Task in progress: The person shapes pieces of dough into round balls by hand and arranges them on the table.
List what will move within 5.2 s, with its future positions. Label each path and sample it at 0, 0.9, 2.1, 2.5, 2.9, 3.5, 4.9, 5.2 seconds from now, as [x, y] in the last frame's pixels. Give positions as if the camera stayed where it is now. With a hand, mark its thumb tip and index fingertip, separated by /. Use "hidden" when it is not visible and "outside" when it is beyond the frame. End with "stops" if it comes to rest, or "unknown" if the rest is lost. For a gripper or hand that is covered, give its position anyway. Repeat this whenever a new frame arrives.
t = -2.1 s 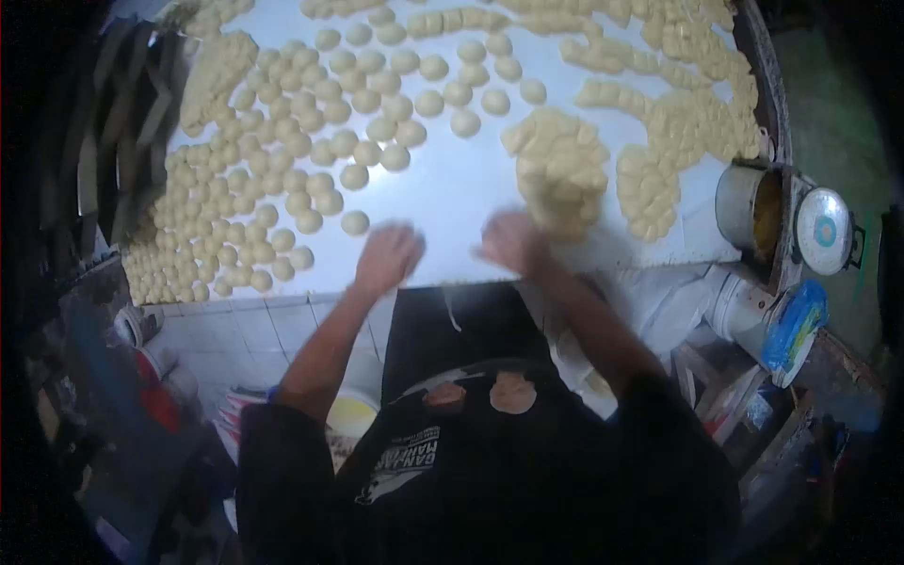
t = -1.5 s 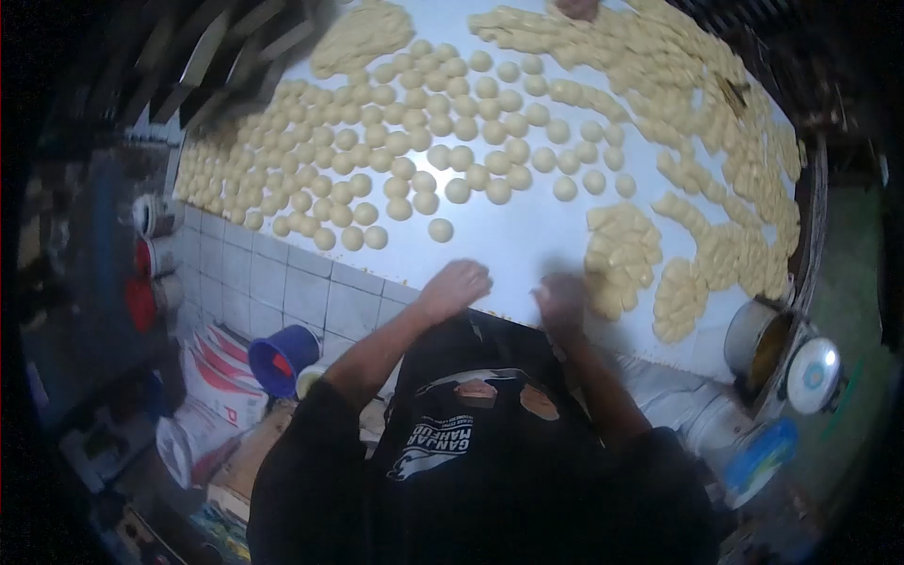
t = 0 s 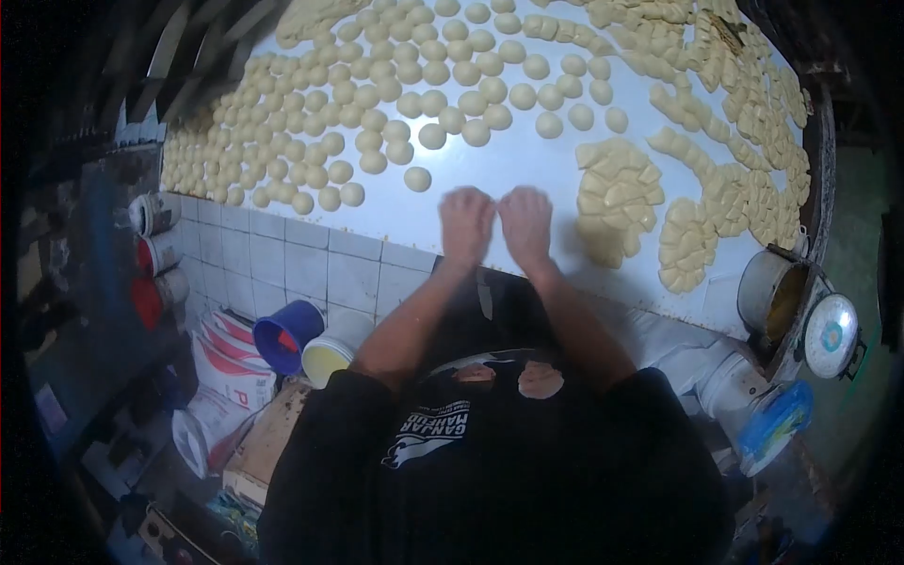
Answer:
dough ball: [468, 212] [418, 176] [373, 187] stops
dough ball: [524, 212] [681, 171] hidden hidden hidden hidden hidden hidden
dough piece: hidden hidden [481, 212] [474, 211] [474, 211] [477, 194] [475, 216] [448, 232]
dough piece: [600, 47] [600, 47] [605, 45] [610, 28] [629, 182] [550, 202] [529, 207] [494, 130]
left hand: [493, 209]/[485, 200] [452, 200]/[452, 167] [485, 234]/[487, 206] [559, 72]/[571, 39] [578, 31]/[578, 8] [492, 221]/[492, 210] [496, 221]/[492, 203] [461, 244]/[471, 234]
right hand: [501, 210]/[507, 201] [671, 160]/[674, 159] [604, 47]/[610, 39] [603, 30]/[613, 18] [598, 155]/[617, 145] [515, 216]/[526, 212] [502, 205]/[510, 197] [476, 124]/[488, 119]

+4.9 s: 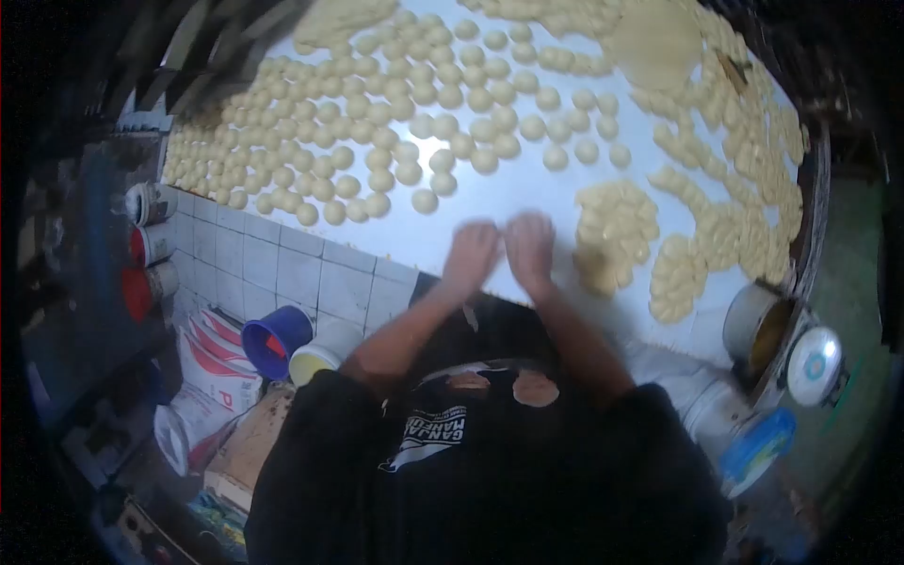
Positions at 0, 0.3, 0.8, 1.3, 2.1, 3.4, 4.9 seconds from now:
dough piece: [477, 243] [448, 256] [272, 40] [398, 100] [485, 241] [430, 257] hidden
dough piece: [528, 236] [496, 155] [351, 7] [532, 253] [532, 232] [536, 226] hidden
dough piece: [548, 58] [548, 58] [548, 58] [548, 58] [548, 58] [548, 58] [567, 45]
dough piece: [565, 61] [565, 61] [565, 61] [565, 61] [565, 61] [565, 61] [585, 44]
dough piece: [582, 64] [582, 64] [582, 64] [582, 64] [582, 64] [582, 64] [601, 53]
dough piece: [599, 66] [599, 66] [599, 66] [599, 66] [599, 66] [599, 66] [619, 55]
left hand: [496, 248]/[494, 231] [460, 268]/[470, 258] [285, 38]/[284, 31] [421, 101]/[416, 103] [503, 243]/[498, 233] [447, 279]/[453, 245] [578, 50]/[583, 42]
right hand: [503, 233]/[511, 225] [486, 153]/[497, 149] [338, 10]/[355, 9] [508, 255]/[518, 247] [504, 229]/[518, 225] [498, 239]/[507, 237] [614, 45]/[614, 41]

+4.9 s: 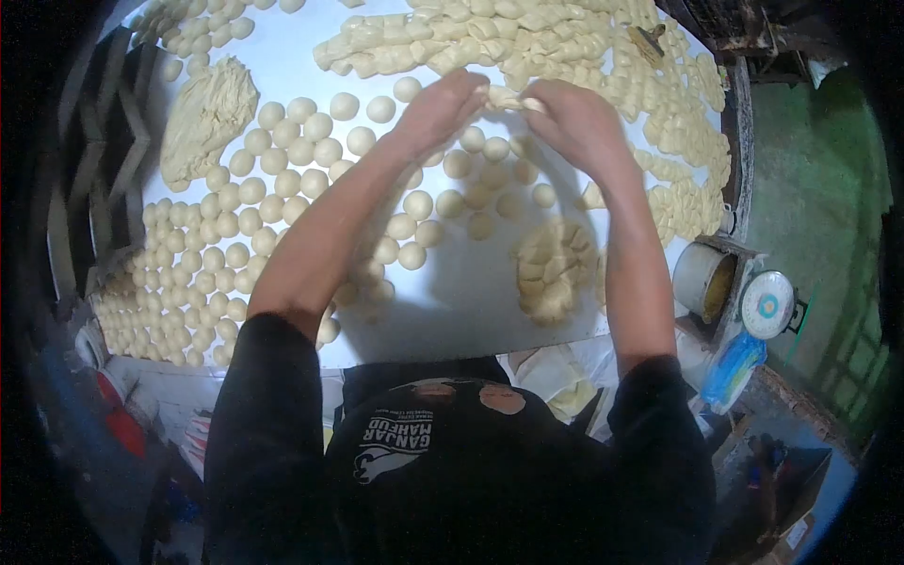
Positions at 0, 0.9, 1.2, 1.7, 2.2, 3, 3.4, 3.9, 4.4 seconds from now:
dough piece: [466, 96] [415, 393] [424, 382] [392, 375] [400, 351] [422, 323] [430, 350] [367, 331] [213, 116]
dough piece: [489, 96] [425, 381] [431, 373] [534, 365] [491, 345] [483, 312] [479, 333] [506, 327] [498, 328]
dough piece: [508, 99] [500, 391] [477, 297] [444, 271] stops
dough piece: [533, 103] [487, 278] stops
left hand: [482, 105]/[484, 89] [413, 391]/[420, 378] [417, 372]/[430, 362] [414, 389]/[421, 366] [431, 356]/[431, 345] [447, 319]/[439, 317] [452, 349]/[444, 348] [378, 343]/[368, 330] [221, 105]/[217, 99]
right hand: [532, 113]/[529, 100] [503, 435]/[493, 419] [507, 336]/[487, 318] [504, 393]/[505, 375] [468, 353]/[475, 345] [456, 318]/[469, 312] [458, 338]/[468, 335] [483, 333]/[489, 326] [483, 322]/[484, 319]

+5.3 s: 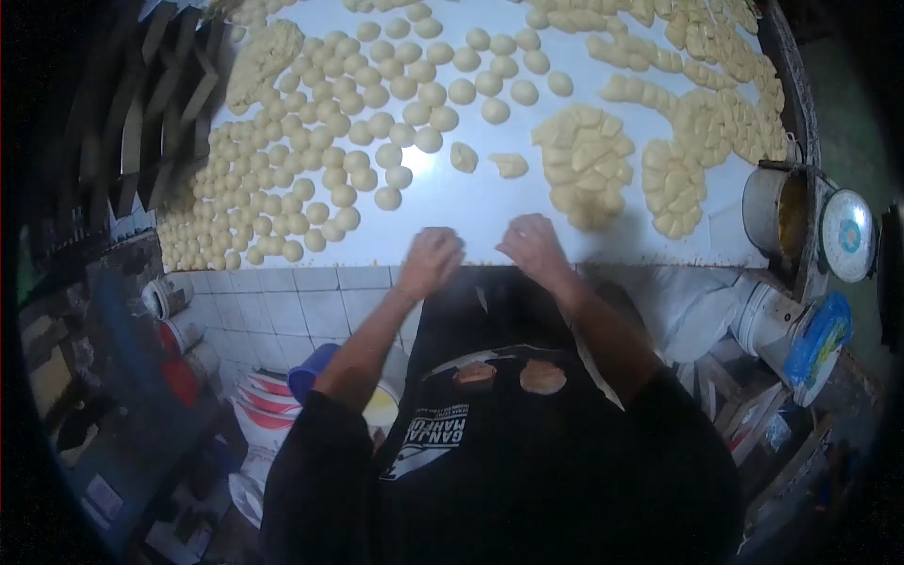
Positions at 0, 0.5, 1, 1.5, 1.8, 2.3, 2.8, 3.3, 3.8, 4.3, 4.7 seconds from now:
dough piece: [439, 250] [428, 196] [427, 223] [415, 254] [436, 224] hidden hidden hidden hidden hidden hidden
dough piece: [528, 239] [518, 168] [479, 207] [511, 202] [533, 200] [508, 32] hidden hidden hidden hidden hidden
dough piece: [463, 157] [463, 157] [463, 157] [463, 157] [463, 157] [463, 157] [430, 213] [451, 239] [419, 220] [363, 212] [229, 110]
dough piece: [510, 165] [510, 165] [510, 165] [510, 165] [510, 165] [518, 192] [526, 218] [497, 212] [512, 192] [353, 69] [273, 48]
left hand: [458, 241]/[451, 230] [455, 207]/[451, 193] [456, 236]/[455, 204] [427, 261]/[427, 241] [453, 228]/[451, 205] [493, 202]/[503, 186] [456, 216]/[450, 200] [469, 237]/[463, 229] [445, 216]/[436, 212] [376, 216]/[377, 203] [219, 104]/[212, 96]
right hand: [501, 237]/[510, 228] [499, 183]/[491, 148] [465, 207]/[467, 196] [481, 211]/[494, 203] [512, 194]/[515, 179] [484, 32]/[494, 32] [501, 221]/[503, 209] [465, 214]/[478, 208] [478, 212]/[487, 201] [320, 76]/[338, 70] [255, 59]/[264, 57]

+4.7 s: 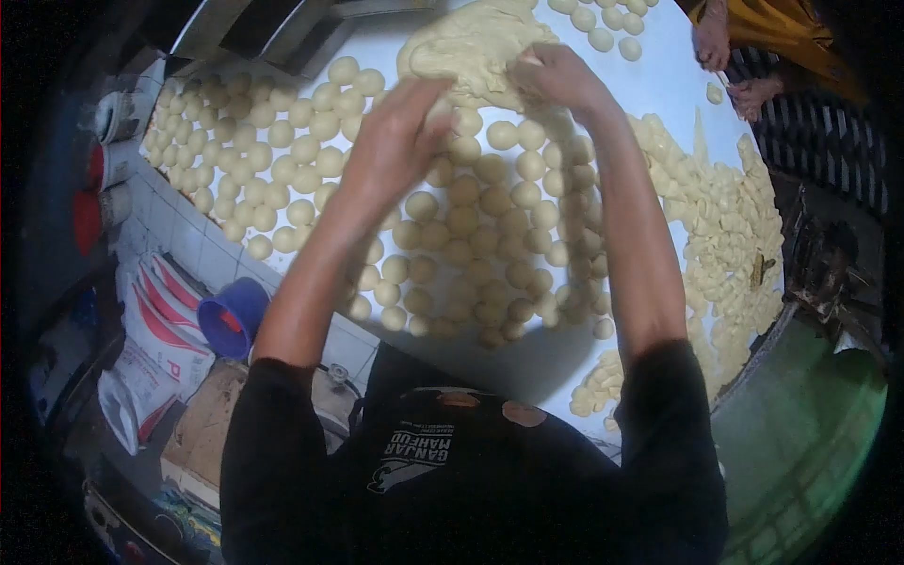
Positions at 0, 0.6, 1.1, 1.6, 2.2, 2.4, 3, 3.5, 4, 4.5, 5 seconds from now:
dough piece: [435, 113] [531, 345] [515, 364] [477, 370] [496, 387] [510, 360] [529, 376] [489, 355] [463, 360] [492, 350] [460, 364]
dough piece: [528, 68] [536, 397] [553, 373] [547, 384] [546, 388] [562, 369] [667, 251] [541, 364] [551, 382] [551, 365] [560, 382]
left hand: [451, 118]/[448, 82] [557, 361]/[548, 348] [531, 376]/[532, 366] [493, 387]/[498, 381] [512, 396]/[516, 391] [532, 371]/[531, 364] [533, 393]/[550, 386] [486, 365]/[496, 352] [476, 371]/[479, 365] [515, 359]/[510, 353] [469, 370]/[479, 360]
right hand: [515, 73]/[518, 74] [516, 396]/[523, 393] [542, 368]/[550, 370] [529, 370]/[539, 370] [528, 384]/[541, 385] [548, 367]/[560, 369] [678, 266]/[698, 263] [521, 358]/[535, 357] [531, 374]/[542, 372] [533, 362]/[547, 362] [550, 383]/[568, 371]

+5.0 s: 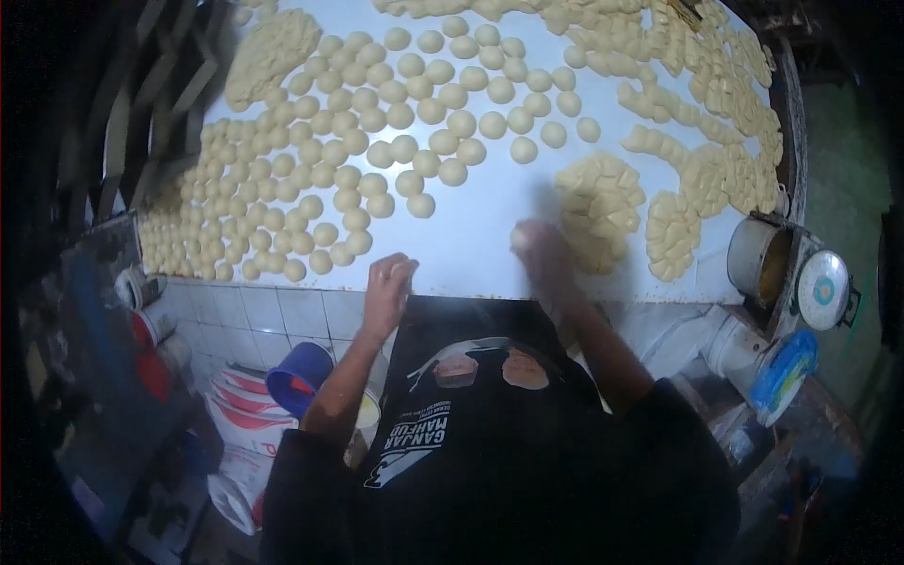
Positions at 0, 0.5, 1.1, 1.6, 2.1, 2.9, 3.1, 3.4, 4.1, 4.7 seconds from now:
dough piece: [394, 274] [511, 11] hidden hidden hidden hidden hidden hidden hidden hidden
dough piece: hidden hidden [604, 269] [472, 345] [432, 257] [452, 240] [427, 279] [432, 286] [214, 73] [467, 263]
dough piece: hidden hidden [615, 277] [540, 317] [517, 280] [524, 227] [533, 269] [515, 266] [517, 273] [514, 249]
left hand: [411, 277]/[410, 260] [539, 11]/outside [544, 283]/[545, 260] [472, 331]/[481, 335] [453, 269]/[464, 242] [479, 241]/[471, 234] [458, 273]/[452, 262] [457, 289]/[452, 277] [249, 56]/[237, 68] [489, 262]/[483, 250]
right hand: [511, 246]/[516, 219] [519, 89]/[531, 76] [595, 281]/[600, 275] [528, 324]/[527, 306] [508, 293]/[515, 280] [494, 233]/[507, 228] [501, 273]/[509, 262] [483, 266]/[493, 255] [500, 265]/[507, 261] [489, 245]/[498, 241]

